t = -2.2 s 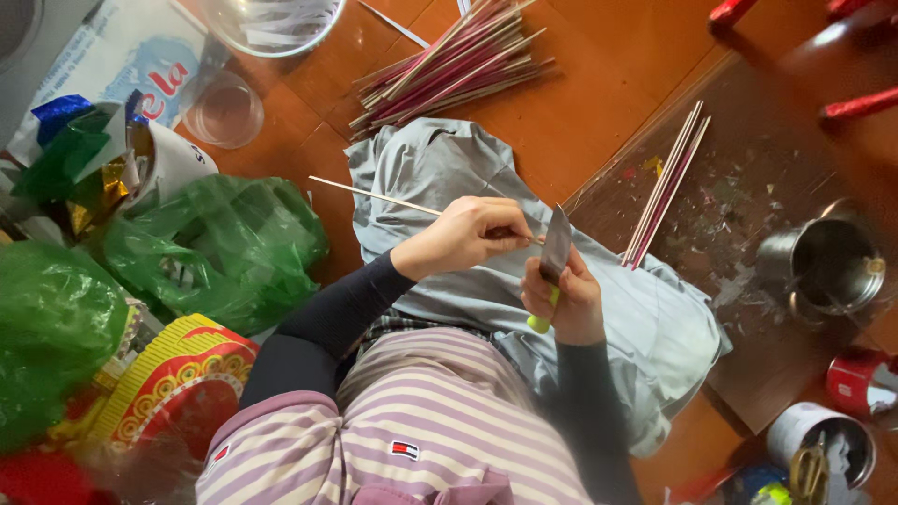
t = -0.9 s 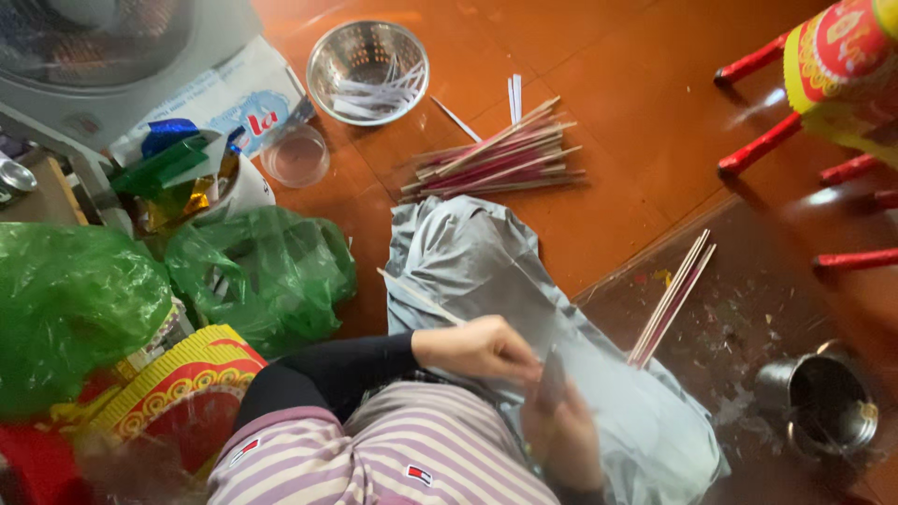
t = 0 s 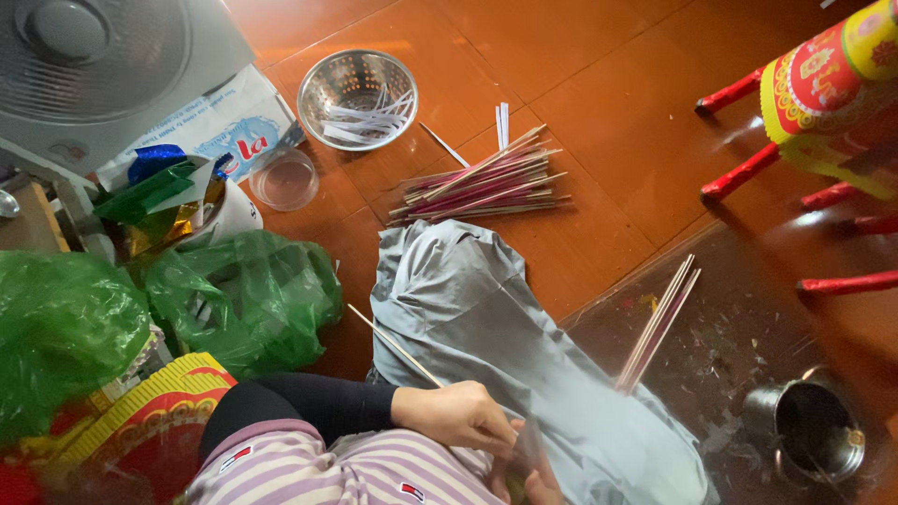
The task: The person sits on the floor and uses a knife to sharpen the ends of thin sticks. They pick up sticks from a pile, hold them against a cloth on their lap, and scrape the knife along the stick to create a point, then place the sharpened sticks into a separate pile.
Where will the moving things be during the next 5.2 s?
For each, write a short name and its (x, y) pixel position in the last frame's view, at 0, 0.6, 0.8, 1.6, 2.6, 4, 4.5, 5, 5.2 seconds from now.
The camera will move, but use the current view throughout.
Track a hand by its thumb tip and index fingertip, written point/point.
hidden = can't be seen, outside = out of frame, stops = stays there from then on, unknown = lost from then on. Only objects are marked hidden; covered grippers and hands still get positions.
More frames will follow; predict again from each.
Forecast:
knife with a lime-green handle: (523, 471) (554, 440) (537, 440) (562, 431) (553, 424) (544, 413) (526, 396) (496, 402) (499, 414)
pale bamboo stick: (432, 380) (451, 368) (451, 373) (515, 378) (590, 416) (667, 432) (635, 385) (639, 339) (643, 279)
left hand: (505, 454)/(502, 449) (512, 414)/(516, 415) (520, 427)/(513, 422) (527, 387)/(524, 387) (535, 384)/(531, 390) (534, 383)/(528, 387) (547, 380)/(558, 365) (563, 359)/(565, 353) (576, 327)/(583, 322)
right hand: (538, 482)/(508, 418) (543, 441)/(553, 408) (543, 428)/(521, 417) (590, 425)/(568, 383) (579, 415)/(556, 377) (574, 402)/(550, 365) (534, 376)/(517, 383) (501, 370)/(489, 401) (505, 373)/(488, 397)

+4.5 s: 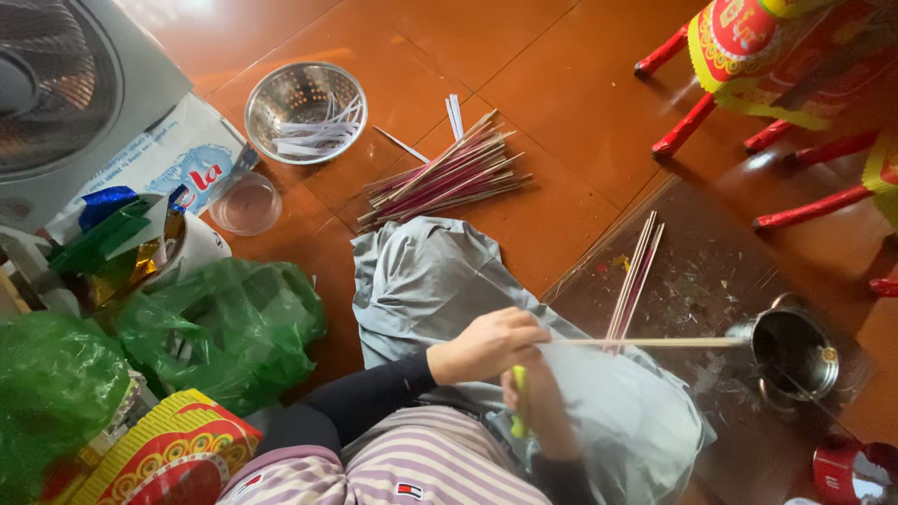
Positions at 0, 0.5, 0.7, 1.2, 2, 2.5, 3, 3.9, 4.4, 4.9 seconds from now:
knife with a lime-green handle: (519, 372) (491, 383) (496, 394) (577, 360) (634, 338) (642, 331) (655, 344) (563, 370) (561, 378) (553, 383)
pale bamboo stick: (617, 342) (613, 298) (608, 239) (582, 245) (650, 272) stops
pink-dyed bamboo stick: hidden hidden hidden hidden hidden (525, 191) (536, 306) (481, 320) stops
left hand: (534, 353)/(543, 336) (545, 330)/(546, 324) (552, 297)/(558, 291) (540, 283)/(540, 275) (465, 212)/(465, 207) (502, 198)/(511, 191) (504, 302)/(525, 296) (536, 327)/(541, 324) (538, 339)/(543, 337) (536, 349)/(533, 349)
right hand: (524, 351)/(508, 361) (491, 351)/(485, 383) (496, 353)/(483, 380) (565, 352)/(560, 343) (627, 338)/(633, 344) (631, 321)/(636, 317) (632, 325)/(628, 324) (583, 364)/(556, 332) (583, 373)/(546, 351) (568, 384)/(544, 354)

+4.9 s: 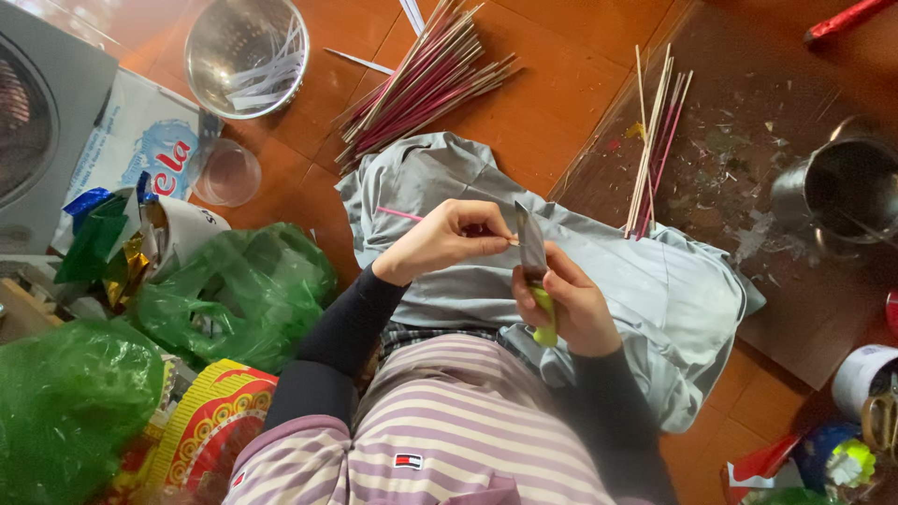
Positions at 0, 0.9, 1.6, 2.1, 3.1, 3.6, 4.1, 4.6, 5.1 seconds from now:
knife with a lime-green handle: (535, 275) (523, 276) (533, 263) (534, 255) (529, 250) (534, 248) (544, 245) (537, 247) (532, 248)
pink-dyed bamboo stick: (448, 224) (427, 250) (429, 264) (456, 253) (502, 241) (528, 235) (539, 230) (576, 222) (613, 215)
right hand: (548, 273)/(522, 248) (535, 264)/(512, 238) (546, 249)/(524, 227) (549, 242)/(525, 228) (544, 233)/(511, 217) (551, 232)/(518, 217) (562, 229)/(530, 210) (551, 230)/(518, 215) (548, 232)/(513, 215)

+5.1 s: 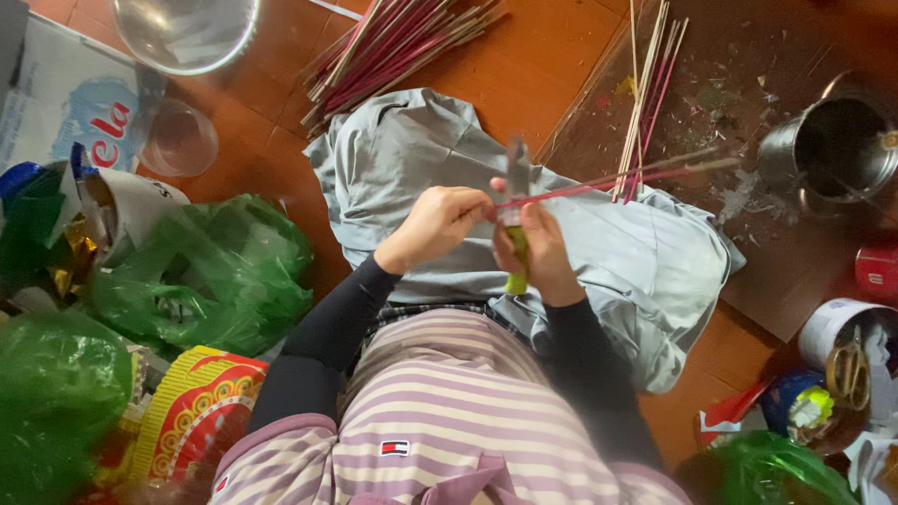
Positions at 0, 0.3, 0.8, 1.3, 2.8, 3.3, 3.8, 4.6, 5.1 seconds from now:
knife with a lime-green handle: (515, 219) (520, 215) (499, 236) (480, 287) (654, 172) (634, 152) (584, 179) (546, 208) (539, 209)
pink-dyed bamboo stick: (599, 182) (614, 180) (604, 150) (520, 117) (663, 91) hidden hidden hidden hidden
pale bamboo stick: hidden hidden hidden hidden hidden (480, 152) (463, 196) (414, 186) (411, 186)
left hand: (490, 210)/(487, 212) (482, 212)/(488, 211) (491, 197)/(491, 175) (503, 152)/(507, 142) (455, 37)/(455, 36) (476, 158)/(476, 149) (514, 191)/(522, 182) (494, 186)/(497, 174) (498, 186)/(501, 172)
right hand: (531, 202)/(494, 184) (537, 200)/(503, 182) (500, 204)/(477, 204) (439, 252)/(430, 256) (645, 157)/(645, 164) (601, 143)/(597, 140) (545, 178)/(543, 184) (563, 201)/(531, 172) (556, 205)/(528, 182)

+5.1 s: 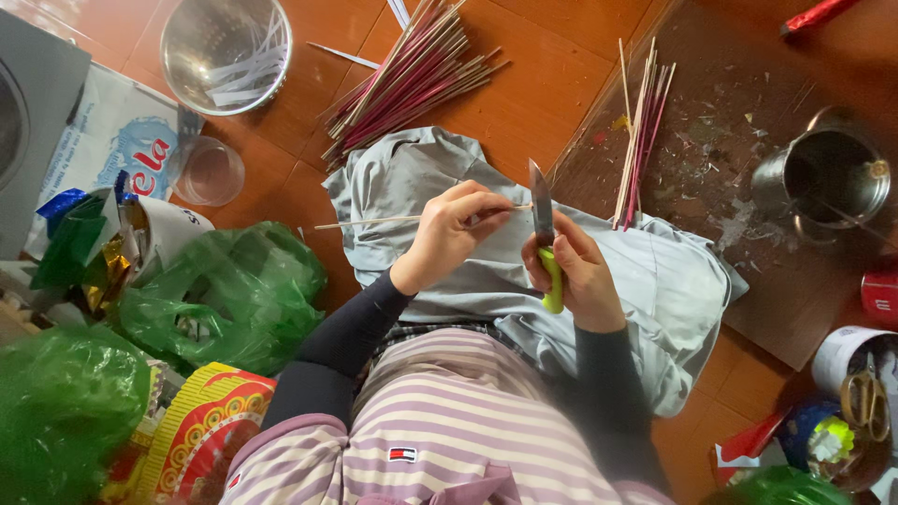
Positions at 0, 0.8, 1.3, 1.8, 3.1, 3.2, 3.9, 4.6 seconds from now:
knife with a lime-green handle: (546, 240) (539, 254) (537, 258) (532, 260) (525, 260) (524, 260) (524, 254) (523, 250)
pale bamboo stick: (424, 217) (433, 221) (429, 216) (423, 213) (399, 217) (399, 217) (411, 232) (428, 242)
left hand: (506, 218)/(508, 204) (503, 227)/(506, 222) (501, 232)/(504, 228) (503, 233)/(503, 229) (493, 236)/(494, 231) (493, 237)/(494, 232) (504, 244)/(505, 240) (508, 238)/(509, 241)
right hand: (562, 236)/(534, 214) (557, 246)/(519, 234) (550, 253)/(523, 226) (550, 252)/(519, 239) (540, 243)/(522, 231) (541, 244)/(520, 230) (539, 236)/(514, 226) (539, 233)/(514, 214)

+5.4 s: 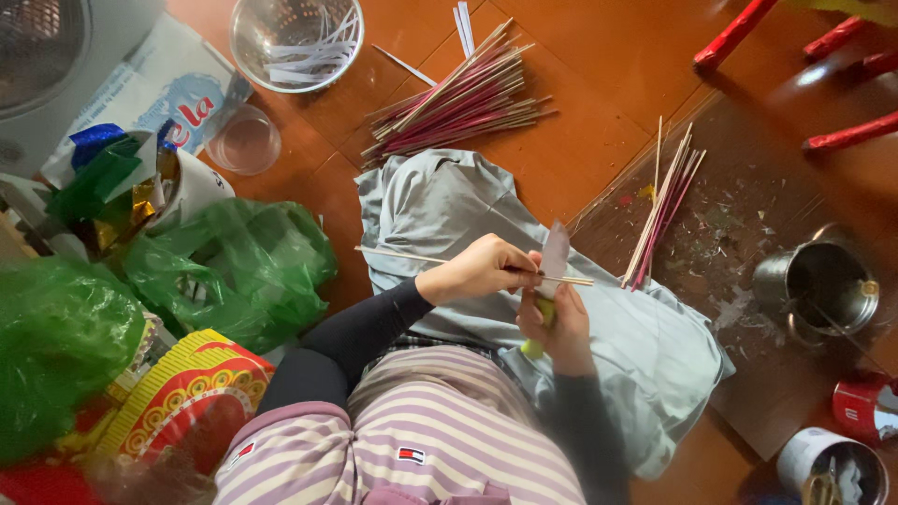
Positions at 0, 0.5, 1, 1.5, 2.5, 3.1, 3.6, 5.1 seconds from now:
knife with a lime-green handle: (547, 292) (565, 288) (570, 282) (570, 286) (573, 281) (565, 281) (573, 276) (566, 279)
pale bamboo stick: (474, 265) (490, 262) (514, 262) (538, 272) (548, 265) (572, 265) (613, 263) (661, 268)
left hand: (533, 281)/(533, 279) (533, 276)/(535, 275) (535, 273)/(537, 272) (538, 275)/(537, 274) (535, 268)/(533, 270) (533, 264)/(535, 265) stops
right hand: (569, 284)/(538, 256) (589, 286)/(556, 257) (587, 285)/(562, 256) (585, 284)/(565, 259) (597, 277)/(558, 248) (591, 273)/(556, 241) (596, 265)/(564, 241) (589, 266)/(553, 244)

